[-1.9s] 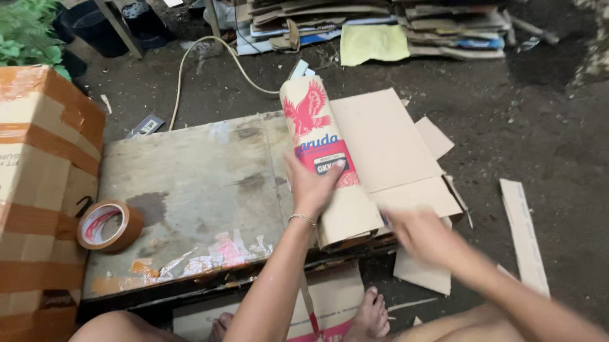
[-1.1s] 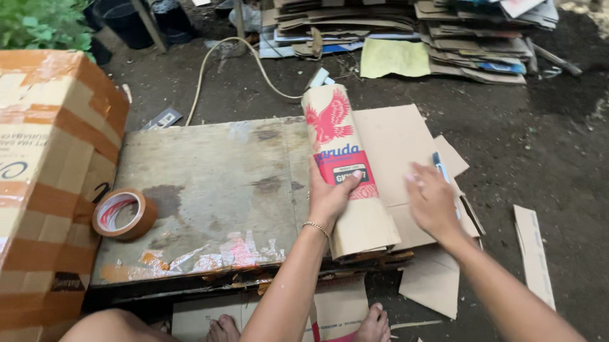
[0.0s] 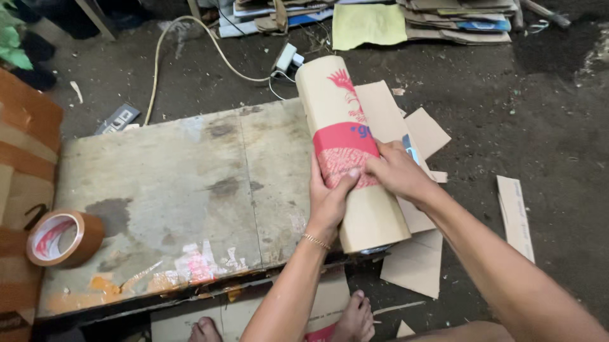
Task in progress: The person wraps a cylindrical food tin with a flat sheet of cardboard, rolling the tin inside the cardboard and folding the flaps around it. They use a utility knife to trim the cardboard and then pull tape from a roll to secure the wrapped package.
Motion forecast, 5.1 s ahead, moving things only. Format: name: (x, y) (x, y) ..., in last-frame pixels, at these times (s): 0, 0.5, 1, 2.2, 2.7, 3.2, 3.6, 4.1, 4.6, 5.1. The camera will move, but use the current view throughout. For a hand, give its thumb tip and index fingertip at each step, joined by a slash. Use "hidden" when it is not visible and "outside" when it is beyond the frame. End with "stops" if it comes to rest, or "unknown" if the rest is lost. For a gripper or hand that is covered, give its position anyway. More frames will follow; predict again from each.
printed cardboard sheet rolled around a tin: (354, 152) (334, 160) (308, 172) (256, 188) (254, 191) (249, 187) (262, 181) (255, 178) (257, 178) (276, 175)
light blue utility knife: (411, 152) (411, 152) (411, 152) (265, 164) (226, 128) (258, 237) (332, 217) (352, 177) stops
left hand: (354, 173)/(329, 145) (327, 174)/(306, 148) (282, 191)/(268, 165) (235, 208)/(226, 166) (235, 212)/(225, 169) (233, 195)/(228, 159) (230, 182)/(180, 162) (228, 181)/(200, 164) (209, 197)/(212, 183) (228, 210)/(220, 179)
right hand: (368, 166)/(367, 144) (335, 171)/(340, 141) (295, 185)/(305, 155) (288, 176)/(292, 171) (246, 132)/(240, 123) (286, 230)/(275, 213) (360, 242)/(355, 225) (251, 172)/(262, 148) (205, 211)/(252, 138) (264, 179)/(268, 144)

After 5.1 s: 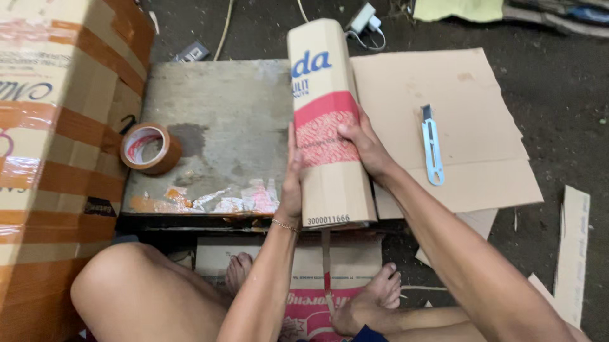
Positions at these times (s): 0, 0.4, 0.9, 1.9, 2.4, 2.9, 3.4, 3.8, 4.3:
printed cardboard sheet rolled around a tin: (352, 128) (361, 126) (363, 124) (326, 136) (339, 137) (356, 142) stops
light blue utility knife: (432, 145) (432, 145) (432, 145) (432, 145) (432, 145) (379, 140) (386, 131) (362, 79) (362, 99)
left hand: (303, 152)/(295, 123) (316, 146)/(305, 121) (291, 141)/(315, 127) (280, 137)/(287, 136) (316, 146)/(315, 137) (356, 150)/(354, 113) (349, 159)/(346, 114) (350, 158)/(348, 118) (350, 150)/(348, 118)
right hand: (341, 130)/(346, 98) (364, 120)/(356, 134) (324, 140)/(381, 102) (286, 157)/(337, 118) (328, 149)/(341, 129) (367, 143)/(363, 151) (380, 152)/(386, 150) (371, 92)/(367, 89) (372, 109)/(366, 104)

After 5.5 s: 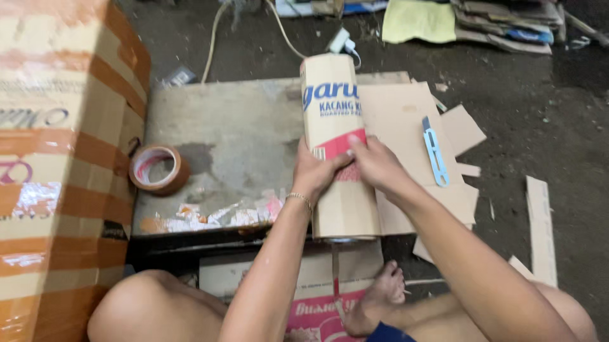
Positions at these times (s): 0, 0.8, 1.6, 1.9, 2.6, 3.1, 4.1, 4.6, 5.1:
printed cardboard sheet rolled around a tin: (352, 147) (300, 150) (287, 153) (291, 153) (301, 151) (300, 150) (324, 143) (318, 143) (322, 139)
light blue utility knife: (435, 152) (369, 121) (297, 142) (333, 236) (409, 132) (413, 144) stops
left hand: (349, 154)/(317, 135) (290, 155)/(260, 140) (270, 154)/(253, 142) (274, 153)/(261, 147) (285, 152)/(257, 138) (221, 147)/(250, 158) (327, 190)/(288, 150) (329, 189)/(287, 153) (333, 185)/(287, 148)
right hand: (359, 139)/(355, 142) (363, 137)/(375, 116) (306, 155)/(301, 148) (348, 249)/(338, 232) (399, 156)/(400, 136) (256, 190)/(313, 137) (363, 219)/(346, 161) (359, 229)/(353, 178) (371, 202)/(348, 149)

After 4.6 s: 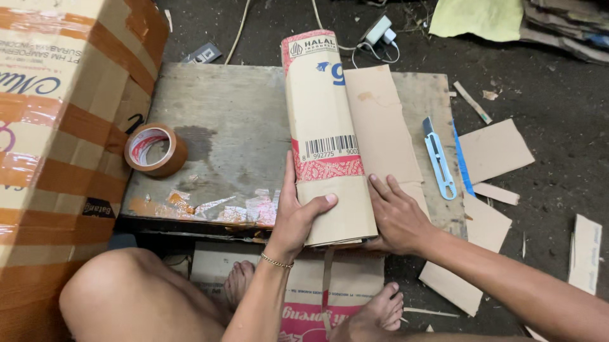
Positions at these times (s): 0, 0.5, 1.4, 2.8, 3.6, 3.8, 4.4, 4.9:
printed cardboard sheet rolled around a tin: (331, 143) (333, 139) (334, 144) (340, 155) (335, 153) (336, 162) (335, 150) (333, 146)
light blue utility knife: (439, 160) (439, 160) (439, 160) (439, 160) (439, 160) (439, 160) (433, 137) (363, 66)
left hand: (331, 198)/(294, 149) (336, 194)/(295, 144) (294, 180)/(294, 140) (324, 71)/(307, 53) (337, 117)/(321, 72) (355, 136)/(343, 91) (348, 126)/(339, 86) (347, 124)/(340, 85)
right hand: (364, 242)/(366, 185) (377, 221)/(363, 154) (347, 203)/(359, 156) (355, 79)/(360, 47) (355, 84)/(355, 54) (355, 78)/(359, 59) (437, 158)/(444, 151) (368, 86)/(367, 74)

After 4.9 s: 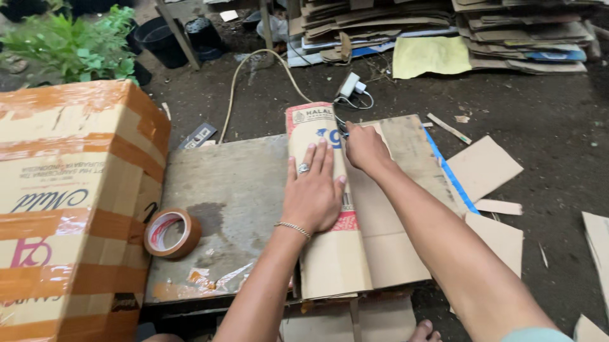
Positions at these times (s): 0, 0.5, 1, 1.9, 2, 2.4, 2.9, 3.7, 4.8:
printed cardboard sheet rolled around a tin: (333, 199) (337, 196) (343, 196) (345, 187) (341, 190) (346, 190) (374, 190) (372, 201) (329, 252)
light blue utility knife: (344, 127) (348, 147) outside (453, 219) stops
left hand: (341, 178)/(327, 146) (345, 173)/(332, 141) (340, 171)/(320, 139) (341, 159)/(301, 156) (318, 153)/(308, 155) (298, 178)/(312, 169) (331, 187)/(340, 166) (350, 171)/(356, 180) (443, 302)/(446, 311)
right hand: (352, 140)/(348, 129) (358, 149)/(348, 143) (430, 337)/(419, 311) (352, 200)/(372, 164) (318, 205)/(354, 157) (311, 218)/(352, 158) (386, 199)/(387, 172) (394, 180)/(381, 191) (379, 282)/(313, 217)

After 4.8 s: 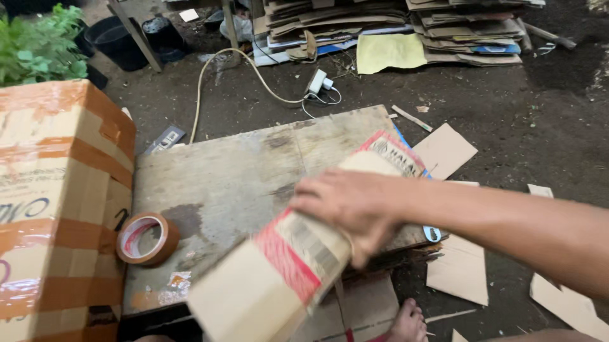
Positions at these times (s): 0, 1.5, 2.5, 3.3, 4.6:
printed cardboard sheet rolled around a tin: (309, 237) (303, 195) (303, 192) (309, 193) (311, 193)
light blue utility knife: (432, 232) (434, 191) (402, 187) (347, 207) (311, 218)
left hand: (417, 278)/(421, 286) (293, 225)/(280, 177) (286, 224)/(276, 179) (299, 218)/(280, 177) (304, 210)/(277, 164)
right hand: (358, 260)/(292, 205) (436, 207)/(430, 196) (406, 192)/(398, 202) (346, 215)/(340, 229) (310, 225)/(299, 232)

